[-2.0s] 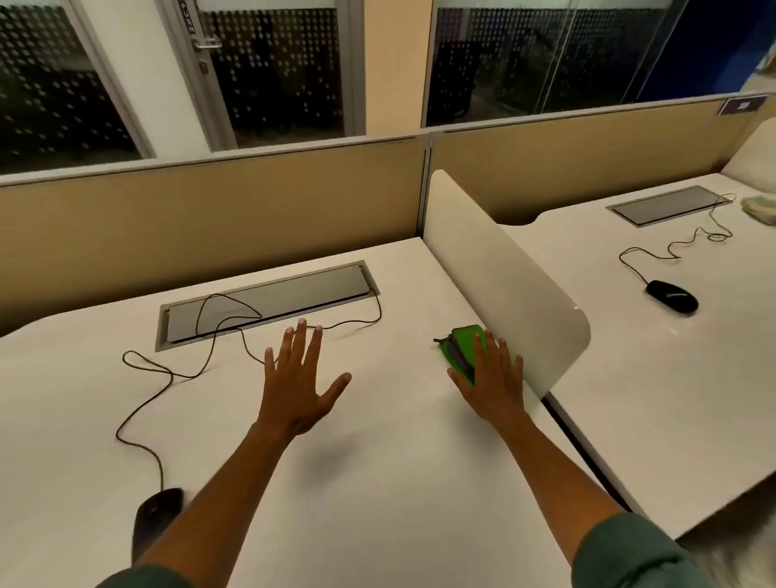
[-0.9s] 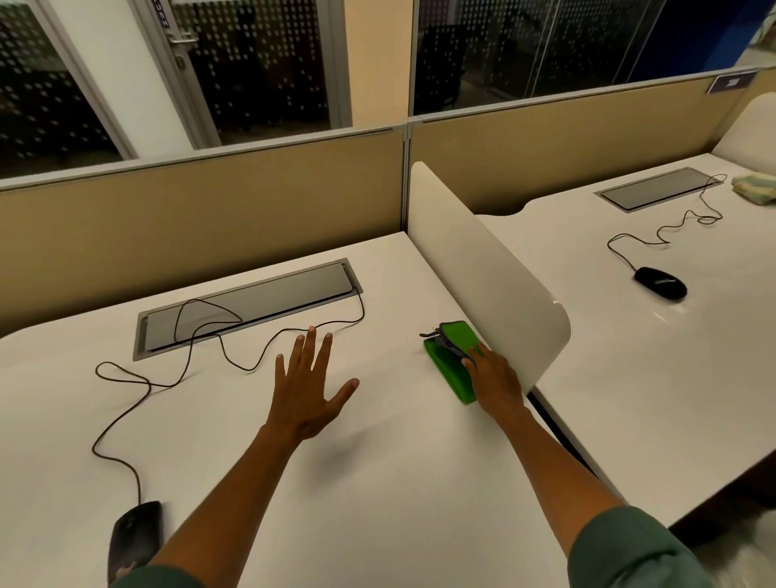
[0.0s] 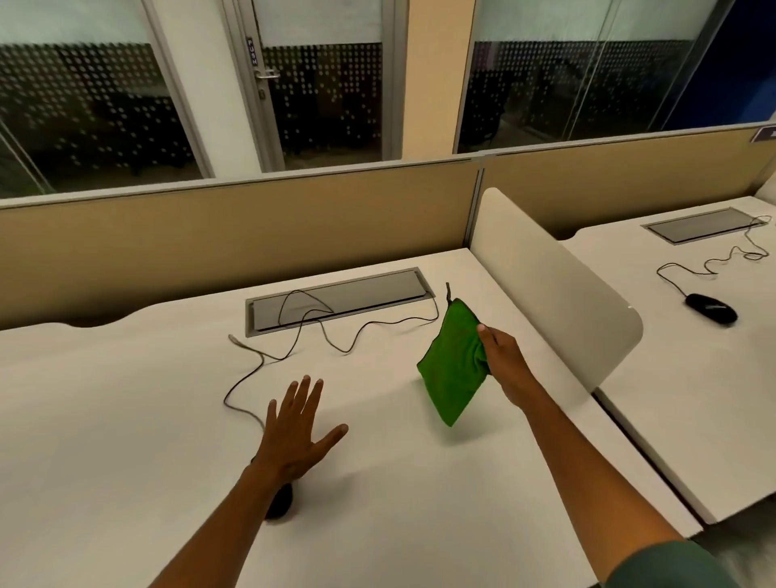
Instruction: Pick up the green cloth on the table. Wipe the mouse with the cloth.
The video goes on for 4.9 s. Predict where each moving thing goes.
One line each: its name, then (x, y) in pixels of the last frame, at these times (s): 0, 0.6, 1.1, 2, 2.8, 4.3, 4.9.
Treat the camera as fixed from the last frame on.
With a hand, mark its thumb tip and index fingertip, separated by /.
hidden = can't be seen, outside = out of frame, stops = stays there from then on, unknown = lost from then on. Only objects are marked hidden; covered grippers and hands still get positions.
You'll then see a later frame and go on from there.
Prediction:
green cloth with grey backing: (453, 361) (308, 434) (288, 464) (306, 478) (298, 492) (300, 459) (296, 453)
left hand: (342, 425)/(315, 378) (262, 530)/(241, 446) (266, 529)/(250, 449) (264, 511)/(254, 450) (267, 524)/(254, 452) stops
right hand: (480, 325)/(469, 342) (334, 413)/(330, 439) (274, 472)/(276, 468) (263, 509)/(262, 476) (286, 528)/(278, 516) (282, 464)/(278, 456) (282, 464)/(271, 461)

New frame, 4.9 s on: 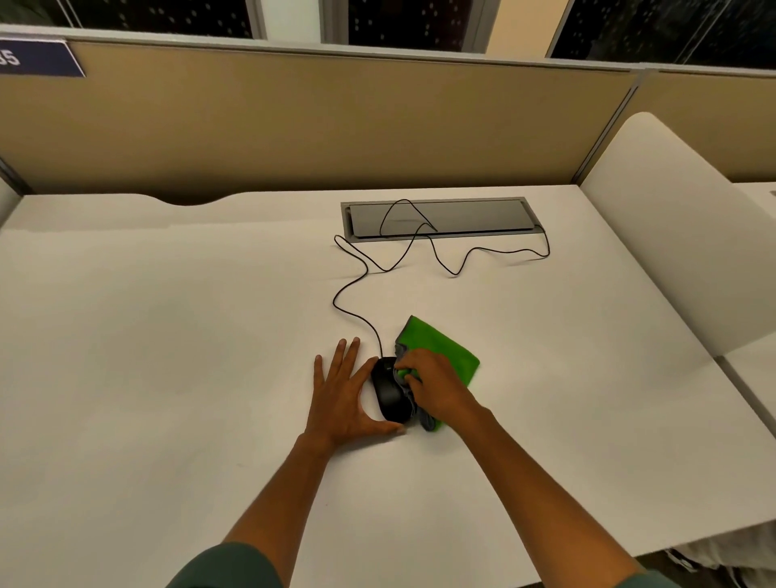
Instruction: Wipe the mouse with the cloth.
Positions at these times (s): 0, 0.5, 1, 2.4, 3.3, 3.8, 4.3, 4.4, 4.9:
green cloth with grey backing: (436, 365) (430, 383) (426, 370) (446, 394) (444, 409) (444, 365) (445, 381) (445, 388) (431, 376)
right hand: (413, 373)/(399, 369) (389, 430)/(382, 403) (381, 359)/(380, 355) (420, 412)/(417, 398) (405, 425)/(402, 409) (403, 356)/(397, 364) (410, 382)/(402, 374) (409, 398)/(402, 387) (380, 375)/(375, 365)

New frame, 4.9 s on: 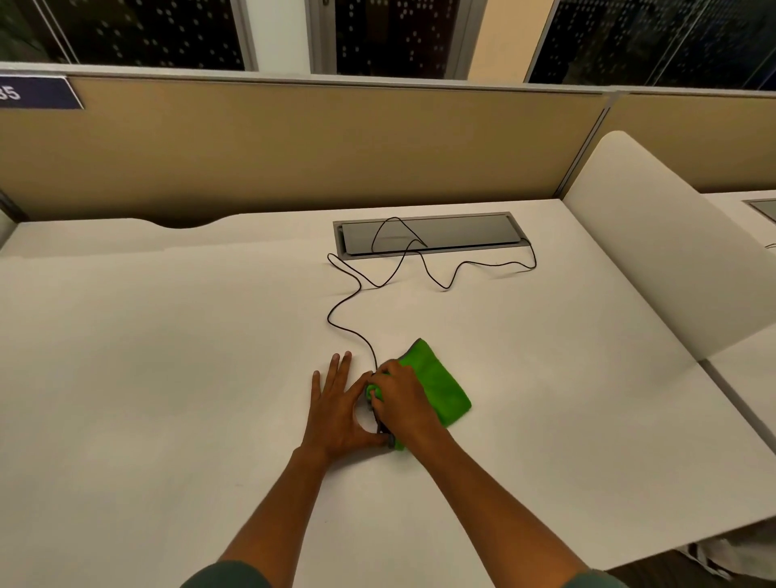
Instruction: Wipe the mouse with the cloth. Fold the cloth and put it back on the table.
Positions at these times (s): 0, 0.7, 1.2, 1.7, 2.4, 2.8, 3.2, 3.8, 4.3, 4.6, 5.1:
green cloth with grey backing: (426, 388) (426, 404) (454, 416) (494, 416) (515, 394) (538, 383) (543, 375) (553, 376) (549, 387) (557, 387) (543, 382)
left hand: (393, 434)/(372, 368) (395, 438)/(369, 371) (397, 443)/(364, 366) (456, 385)/(453, 347) (490, 363)/(493, 369) (519, 365)/(513, 361) (542, 341)/(525, 331) (525, 348)/(526, 338) (488, 379)/(519, 380) (541, 359)/(531, 345) (544, 377)/(527, 350)
right hand: (375, 389)/(370, 380) (394, 439)/(384, 433) (433, 444)/(425, 432) (493, 376)/(492, 375) (565, 359)/(538, 366) (567, 365)/(557, 359) (565, 341)/(561, 330) (591, 357)/(584, 348) (591, 411)/(582, 399) (591, 371)/(580, 356) (550, 376)/(556, 359)

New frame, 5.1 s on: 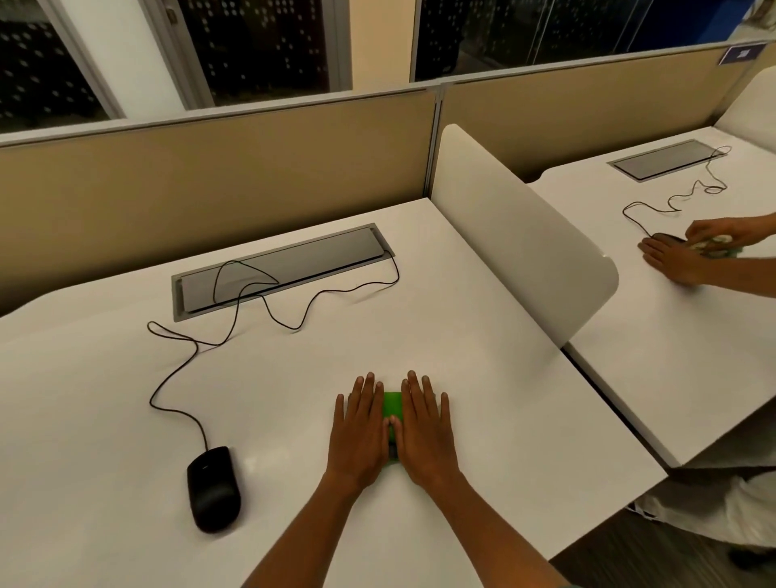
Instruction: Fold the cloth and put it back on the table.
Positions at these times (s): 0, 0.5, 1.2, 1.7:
green cloth with grey backing: (393, 418) (393, 417) (422, 382) (481, 312)
left hand: (388, 415)/(376, 384) (384, 419)/(376, 394) (383, 349)/(371, 321) (398, 331)/(385, 305)
right hand: (396, 411)/(409, 386) (393, 407)/(404, 381) (432, 362)/(438, 357) (509, 305)/(508, 306)

